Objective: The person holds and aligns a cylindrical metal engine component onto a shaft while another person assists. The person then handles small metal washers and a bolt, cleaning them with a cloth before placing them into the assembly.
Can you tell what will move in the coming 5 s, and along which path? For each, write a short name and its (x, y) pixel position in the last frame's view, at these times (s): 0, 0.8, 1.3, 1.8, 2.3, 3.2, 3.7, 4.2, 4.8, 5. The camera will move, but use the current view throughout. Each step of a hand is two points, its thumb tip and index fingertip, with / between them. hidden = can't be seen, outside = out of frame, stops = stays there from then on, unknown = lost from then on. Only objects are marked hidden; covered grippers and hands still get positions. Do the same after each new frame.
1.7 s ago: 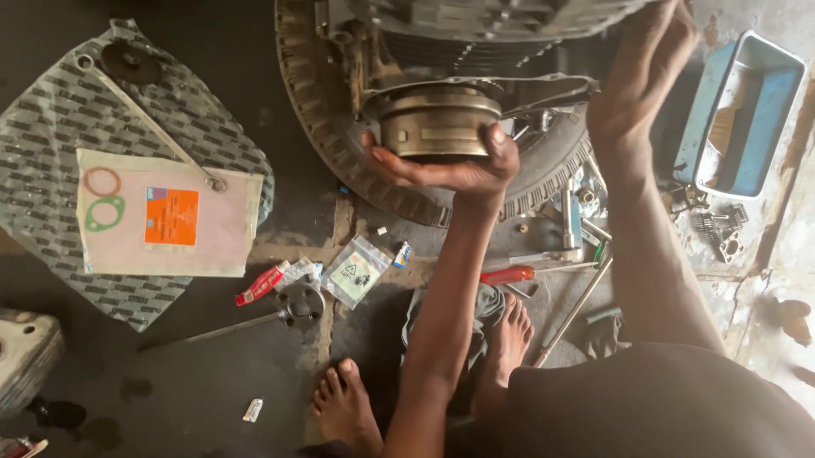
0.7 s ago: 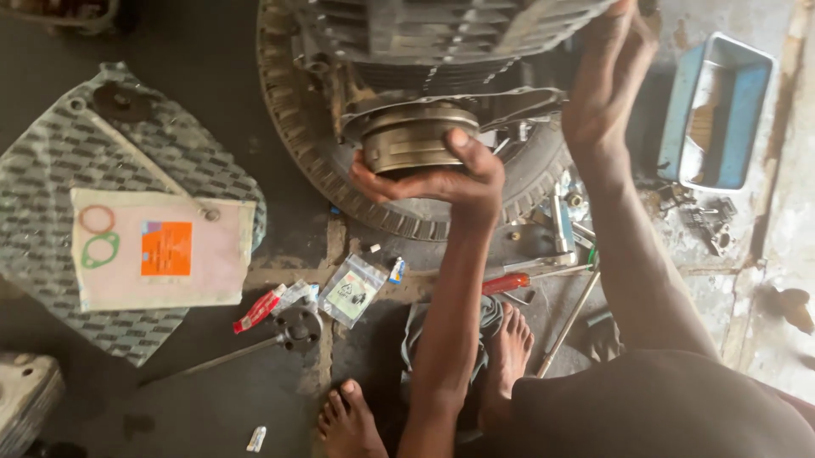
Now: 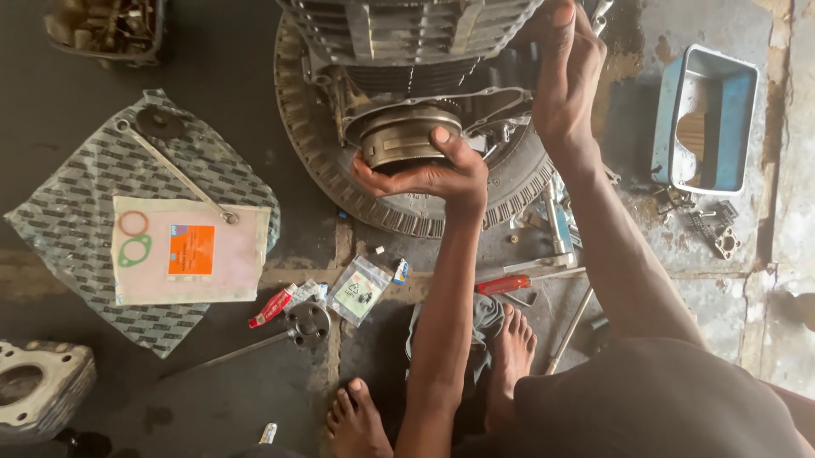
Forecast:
cylindrical metal flywheel rotor: (410, 141) (415, 143) (414, 144) (407, 140) (413, 137) (419, 139) (414, 129) (420, 128) (428, 130) (428, 131)
left hand: (438, 130)/(353, 160) (429, 130)/(357, 161) (478, 129)/(355, 174) (466, 126)/(355, 159) (467, 133)/(365, 150) (470, 143)/(382, 147) (469, 124)/(366, 145) (472, 124)/(373, 135) (475, 130)/(396, 128) (475, 129)/(394, 127)
right hand: (570, 14)/(521, 43) (568, 12)/(518, 40) (562, 15)/(515, 47) (561, 8)/(536, 40) (565, 4)/(538, 41) (570, 13)/(519, 37) stops

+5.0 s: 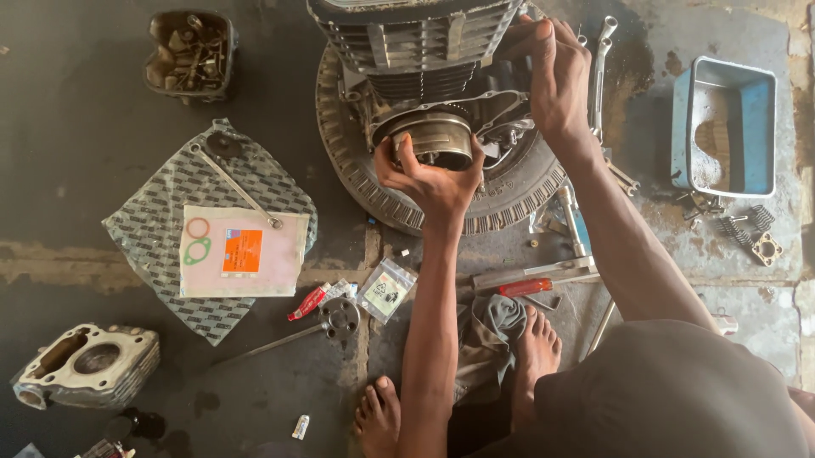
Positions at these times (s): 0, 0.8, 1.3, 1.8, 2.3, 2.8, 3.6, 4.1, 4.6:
cylindrical metal flywheel rotor: (433, 140) (433, 139) (432, 138) (437, 137) (434, 130) (453, 120) (445, 128) (442, 137) (442, 137)
left hand: (476, 138)/(403, 137) (478, 137)/(399, 134) (477, 135)/(394, 136) (478, 134)/(396, 137) (472, 129)/(388, 130) (475, 132)/(377, 128) (473, 148)/(364, 154) (467, 151)/(383, 158) (380, 159)/(317, 143)
right hand: (545, 24)/(505, 52) (547, 29)/(510, 51) (550, 26)/(510, 45) (550, 24)/(513, 46) (579, 51)/(582, 15) (625, 37)/(635, 22) unknown

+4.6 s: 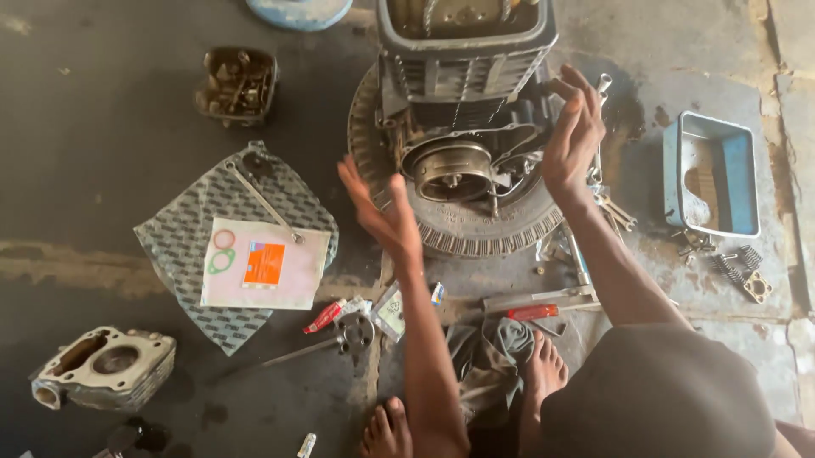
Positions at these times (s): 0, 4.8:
cylindrical metal flywheel rotor: (452, 170) (458, 139)
right hand: (578, 94)/(549, 79) (419, 149)/(501, 129)

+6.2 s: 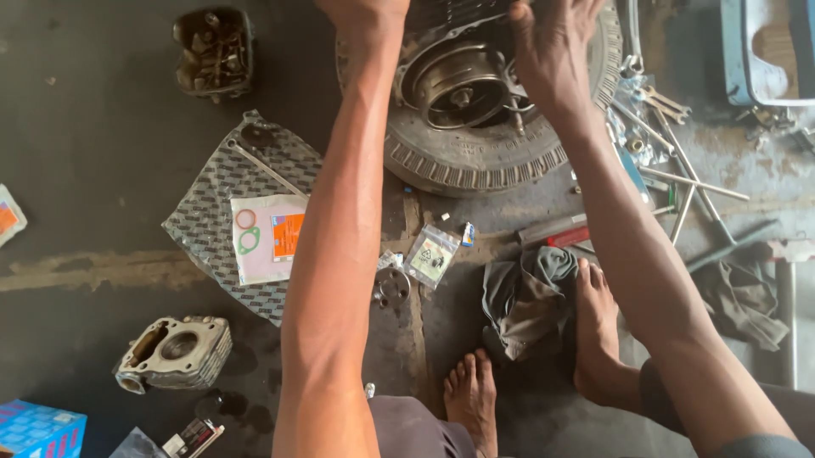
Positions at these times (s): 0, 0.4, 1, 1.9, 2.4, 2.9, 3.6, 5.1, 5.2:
cylindrical metal flywheel rotor: (460, 89) (460, 89) (460, 89) (440, 80) stops

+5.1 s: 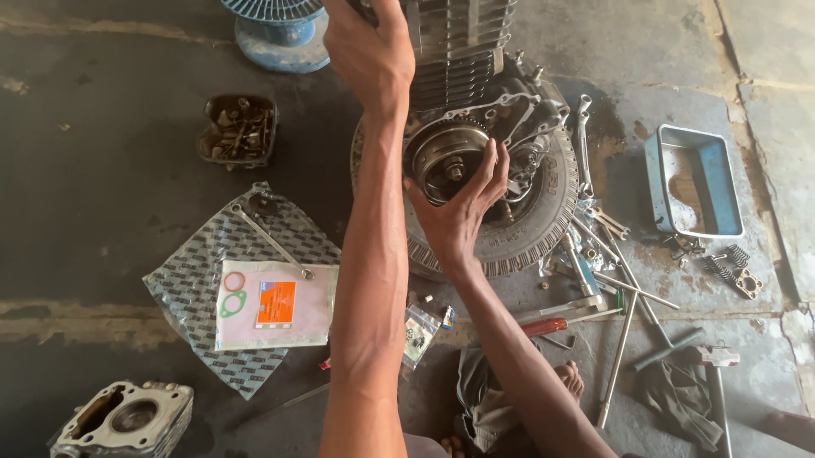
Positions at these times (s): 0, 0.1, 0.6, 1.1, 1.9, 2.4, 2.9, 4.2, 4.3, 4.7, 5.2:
cylindrical metal flywheel rotor: (452, 162) (452, 162) (452, 162) (450, 162) (454, 194) stops
finned motorcycle engine: (456, 80) (456, 79) (457, 80) (455, 80) (452, 80) (452, 83) (451, 89) (454, 137) (454, 150) stops
left hand: outside outside outside outside outside/(374, 29) outside/(377, 36) (381, 5)/(375, 40) (392, 84)/(368, 48) (383, 92)/(354, 49) (277, 172)/(271, 181) (291, 186)/(286, 181)
right hand: (407, 185)/(496, 141) (409, 185)/(495, 142) (412, 186)/(492, 142) (411, 187)/(490, 142) (443, 198)/(531, 162) (491, 182)/(537, 147) (520, 134)/(534, 107) (522, 262)/(555, 233) (523, 276)/(555, 249) (510, 285)/(536, 260) (503, 300)/(520, 283)

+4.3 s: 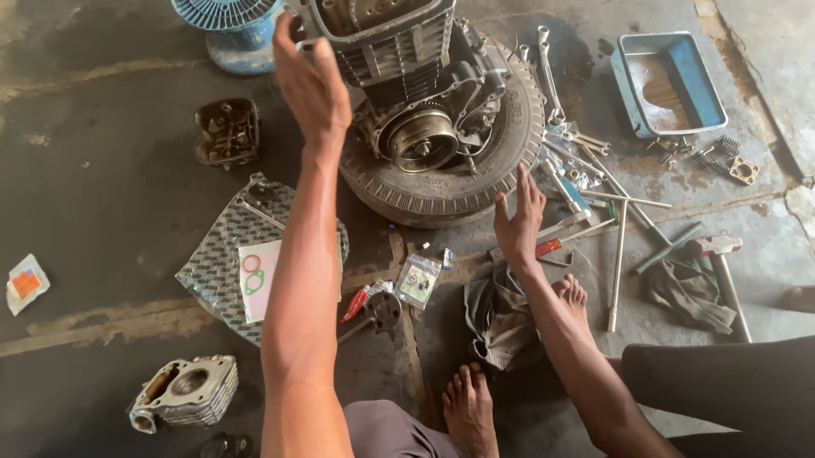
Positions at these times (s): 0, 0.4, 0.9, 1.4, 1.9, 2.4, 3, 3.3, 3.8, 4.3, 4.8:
cylindrical metal flywheel rotor: (422, 140) (422, 140) (422, 140) (422, 140) (422, 140) (426, 141) (428, 141) (423, 142) (423, 139) (434, 127) (431, 130)
finned motorcycle engine: (405, 81) (405, 81) (405, 81) (405, 81) (405, 81) (405, 81) (405, 81) (405, 81) (410, 97) (418, 95) (410, 101)
left hand: (319, 45)/(287, 12) (260, 149)/(258, 159) (278, 161)/(273, 157) (287, 152)/(274, 150) (284, 154)/(272, 152) (285, 157)/(271, 155) (285, 159)/(269, 156) (327, 149)/(297, 127) (399, 179)/(352, 96) (405, 167)/(357, 95) (399, 167)/(355, 93)
right hand: (500, 196)/(522, 163) (490, 206)/(508, 177) (485, 221)/(497, 202) (475, 229)/(487, 206) (394, 172)/(454, 126) (394, 168)/(451, 125) (393, 170)/(456, 125) (402, 174)/(467, 135) (407, 163)/(465, 139) (408, 144)/(475, 128) (406, 144)/(472, 130)

